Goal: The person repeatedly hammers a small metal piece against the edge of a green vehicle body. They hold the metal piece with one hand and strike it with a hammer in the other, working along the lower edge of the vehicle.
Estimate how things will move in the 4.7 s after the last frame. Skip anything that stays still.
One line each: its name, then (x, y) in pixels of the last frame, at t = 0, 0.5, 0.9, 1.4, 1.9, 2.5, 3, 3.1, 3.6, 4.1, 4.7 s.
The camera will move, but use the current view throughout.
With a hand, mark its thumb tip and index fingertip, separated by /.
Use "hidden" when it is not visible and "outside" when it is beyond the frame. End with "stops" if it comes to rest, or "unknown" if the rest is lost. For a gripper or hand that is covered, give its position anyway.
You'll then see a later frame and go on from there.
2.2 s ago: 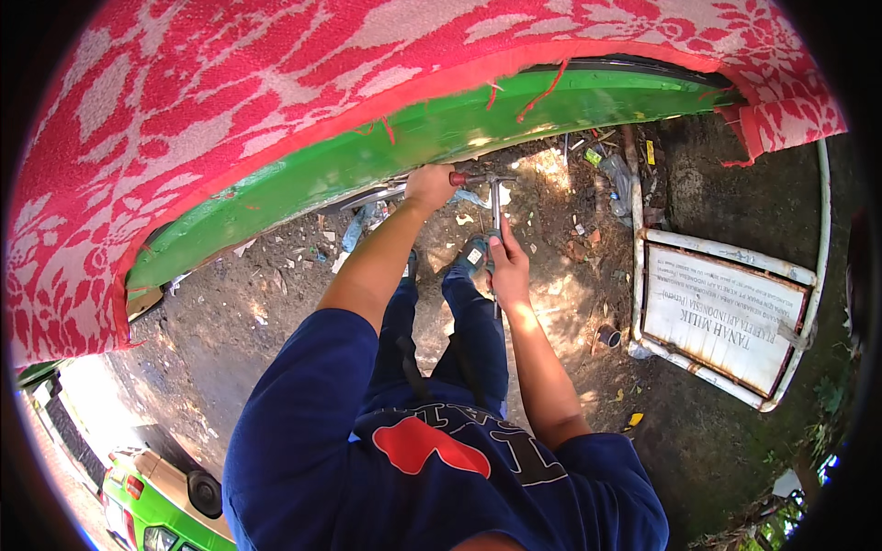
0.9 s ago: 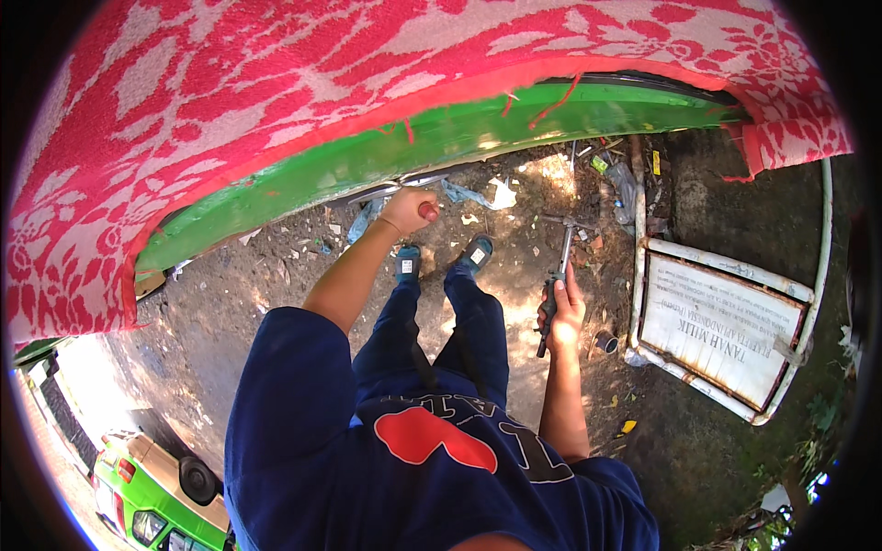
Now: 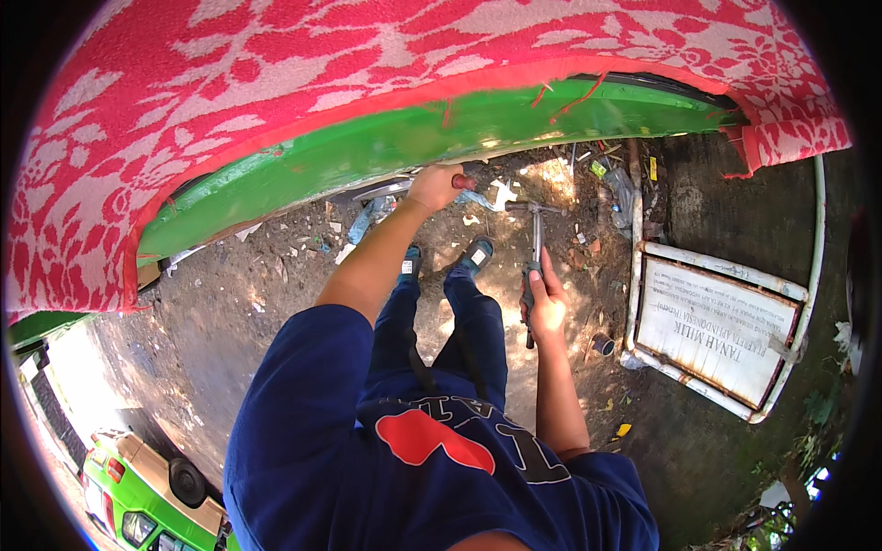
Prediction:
steel claw hammer with grey grip: (535, 259) (499, 231) (525, 229) (542, 239) (537, 240) (533, 227) (531, 222) (508, 223) (498, 223) (517, 230) (485, 230)
red-handled screwdriver: (449, 179) (445, 180) (440, 180) (460, 193) (461, 181) (453, 180) (447, 181) (450, 182) (443, 184) (442, 183) (435, 184)
right hand: (535, 273)/(544, 249) (506, 244)/(516, 222) (510, 239)/(518, 217) (541, 250)/(548, 230) (537, 247)/(542, 231) (535, 231)/(536, 217) (530, 227)/(533, 212) (509, 230)/(510, 214) (498, 230)/(501, 212) (516, 238)/(519, 221) (484, 238)/(488, 220)

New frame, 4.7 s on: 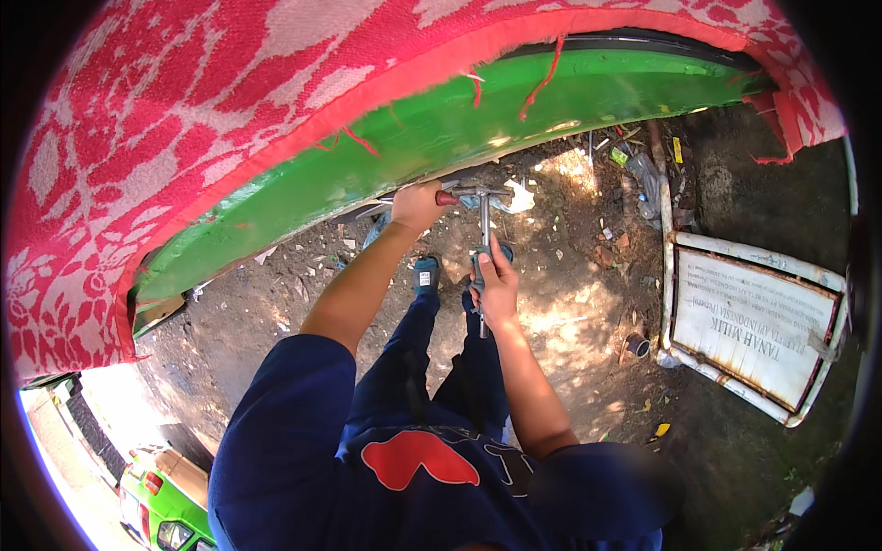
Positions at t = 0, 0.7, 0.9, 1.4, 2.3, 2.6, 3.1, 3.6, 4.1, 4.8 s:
steel claw hammer with grey grip: (484, 247) (533, 279) (552, 279) (527, 268) (485, 240) (482, 251) (532, 270) (533, 264) (524, 251) (519, 229)
red-handled screwdriver: (430, 198) (405, 250) (404, 236) (414, 214) (432, 195) (425, 205) (400, 236) (402, 219) (454, 197) (445, 195)
left hand: (448, 197)/(439, 196) (417, 255)/(411, 251) (419, 246)/(412, 242) (429, 216)/(422, 215) (448, 197)/(438, 197) (441, 204)/(432, 204) (419, 240)/(409, 238) (418, 221)/(406, 221) (459, 202)/(458, 198) (450, 198)/(447, 196)
right hand: (483, 255)/(488, 235) (531, 287)/(538, 266) (548, 288)/(557, 268) (525, 279)/(533, 255) (487, 247)/(498, 221) (479, 262)/(488, 237) (529, 280)/(540, 256) (531, 273)/(540, 249) (522, 258)/(530, 237) (524, 231)/(530, 213)

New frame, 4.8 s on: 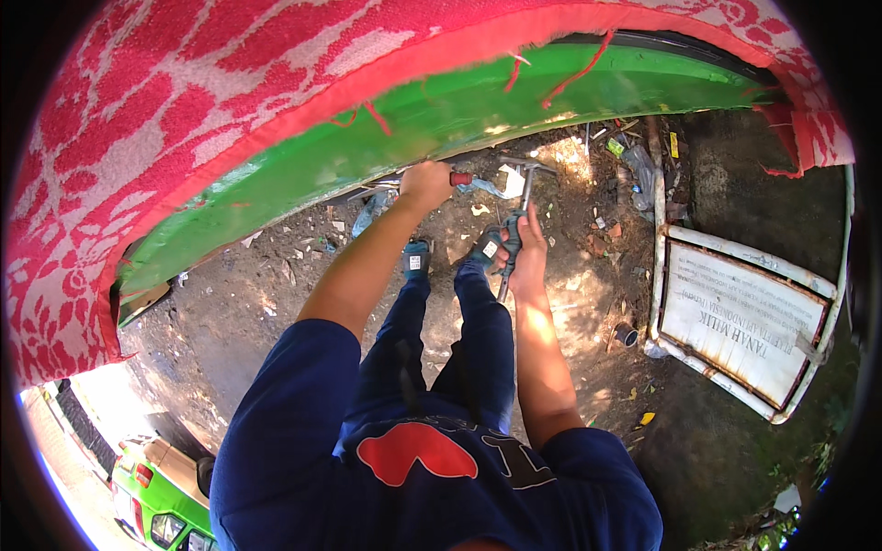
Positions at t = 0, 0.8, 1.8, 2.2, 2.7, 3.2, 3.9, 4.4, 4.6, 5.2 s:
steel claw hammer with grey grip: (518, 216) (509, 231) (496, 236) (521, 237) (526, 257) (560, 276) (519, 272) (567, 283) (573, 283) (567, 271)
red-handled screwdriver: (441, 179) (437, 185) (430, 191) (424, 187) (377, 239) (370, 225) (364, 195) (367, 189) (372, 186) (355, 228)
left hand: (447, 182)/(443, 180) (443, 186)/(441, 183) (442, 188)/(432, 186) (439, 185)/(427, 183) (393, 242)/(381, 241) (392, 216)/(374, 223) (378, 186)/(372, 202) (379, 181)/(383, 191) (386, 183)/(388, 192) (365, 225)/(362, 223)
right hand: (524, 219)/(530, 201) (516, 237)/(518, 218) (511, 245)/(512, 221) (509, 248)/(511, 221) (527, 266)/(531, 241) (562, 285)/(569, 256) (519, 286)/(528, 251) (566, 296)/(579, 265) (570, 297)/(583, 267) (565, 284)/(577, 253)

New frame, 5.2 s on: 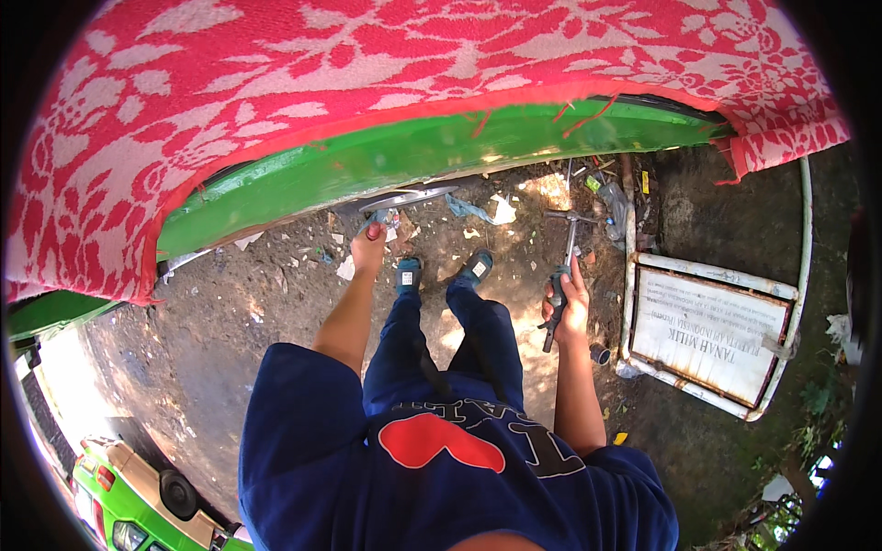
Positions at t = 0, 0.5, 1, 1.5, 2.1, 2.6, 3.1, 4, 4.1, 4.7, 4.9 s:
steel claw hammer with grey grip: (565, 267) (574, 260) (610, 284) (615, 313) (598, 300) (577, 299) (552, 316) (549, 316) (549, 317) (540, 312) (540, 314)
red-handled screwdriver: (373, 231) (358, 219) (359, 232) (367, 281) (331, 277) (346, 253) (388, 228) (412, 232) (411, 233) (394, 229) (394, 228)
left hand: (384, 229)/(380, 228) (378, 210)/(372, 204) (383, 223)/(375, 209) (397, 271)/(385, 266) (357, 259)/(353, 255) (369, 249)/(363, 245) (395, 231)/(398, 221) (414, 238)/(427, 220) (413, 239)/(426, 221) (404, 225)/(411, 215) (403, 222)/(408, 213)
right hand: (565, 276)/(572, 255) (573, 275)/(583, 240) (609, 300)/(619, 262) (602, 331)/(605, 316) (587, 319)/(592, 295) (560, 320)/(568, 301) (536, 339)/(546, 317) (535, 337)/(541, 320) (535, 337)/(541, 319) (529, 334)/(534, 316) (527, 335)/(533, 317)

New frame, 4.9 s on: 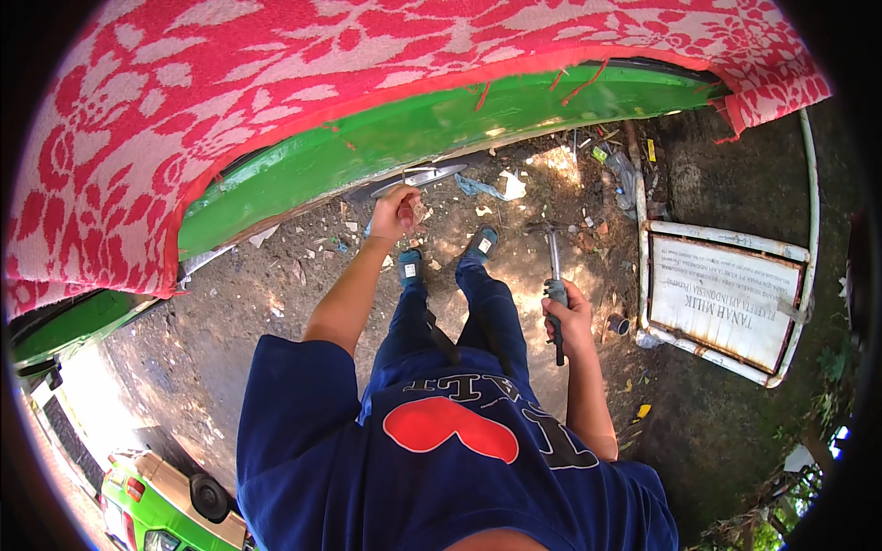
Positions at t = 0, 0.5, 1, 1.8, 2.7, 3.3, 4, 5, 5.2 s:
steel claw hammer with grey grip: (555, 280) (555, 282) (550, 278) (501, 238) (466, 208) (485, 230) (491, 244) stops
red-handled screwdriver: (405, 208) (413, 201) (410, 199) (407, 190) (418, 177) (394, 199) stops
left hand: (414, 201)/(418, 192) (425, 193)/(427, 185) (423, 190)/(424, 183) (419, 184)/(420, 177) (417, 177)/(423, 170) (409, 193)/(412, 188) stops
right hand: (544, 301)/(549, 283) (543, 305)/(548, 285) (540, 299)/(544, 280) (495, 260)/(498, 242) (466, 228)/(469, 217) (484, 248)/(486, 239) (488, 262)/(492, 253) (495, 264)/(499, 255) (496, 264)/(500, 255)

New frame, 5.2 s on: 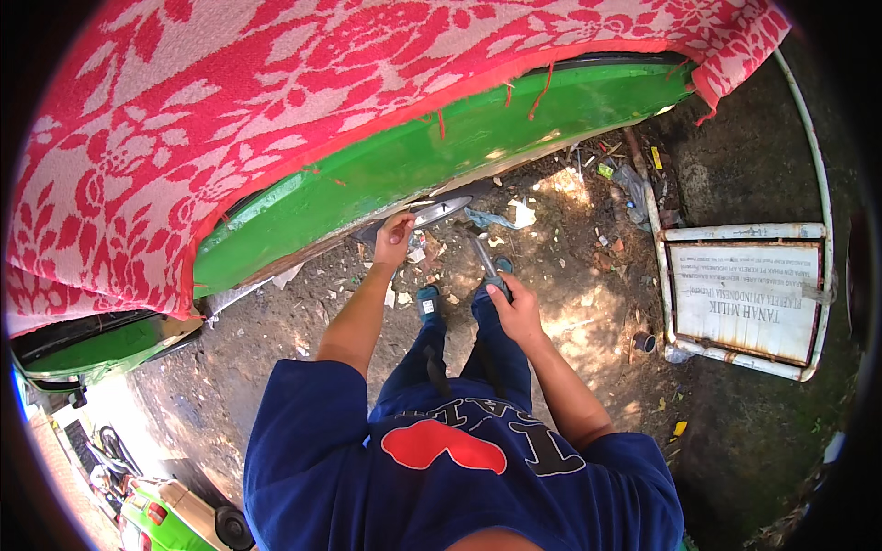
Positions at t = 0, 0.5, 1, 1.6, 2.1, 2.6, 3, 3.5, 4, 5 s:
steel claw hammer with grey grip: (491, 270) (460, 256) (430, 265) (491, 263) (505, 271) (508, 280) (517, 275) (521, 282) (523, 289) (508, 283)
red-handled screwdriver: (397, 233) (403, 223) (398, 239) (422, 228) (435, 226) (458, 217) (464, 217) stops
left hand: (412, 222)/(412, 218) (414, 214)/(414, 211) (410, 234)/(411, 226) (436, 219)/(438, 213) (438, 233)/(444, 223) (455, 221)/(462, 214) (459, 218)/(468, 215) (459, 233)/(468, 232) (463, 235)/(474, 229) (466, 227)/(473, 224)
right hand: (490, 287)/(495, 278) (465, 278)/(469, 256) (453, 289)/(444, 263) (496, 289)/(497, 262) (506, 294)/(510, 268) (506, 297)/(511, 273) (510, 294)/(520, 272) (516, 302)/(526, 282) (512, 308)/(524, 288) (509, 288)/(519, 273)

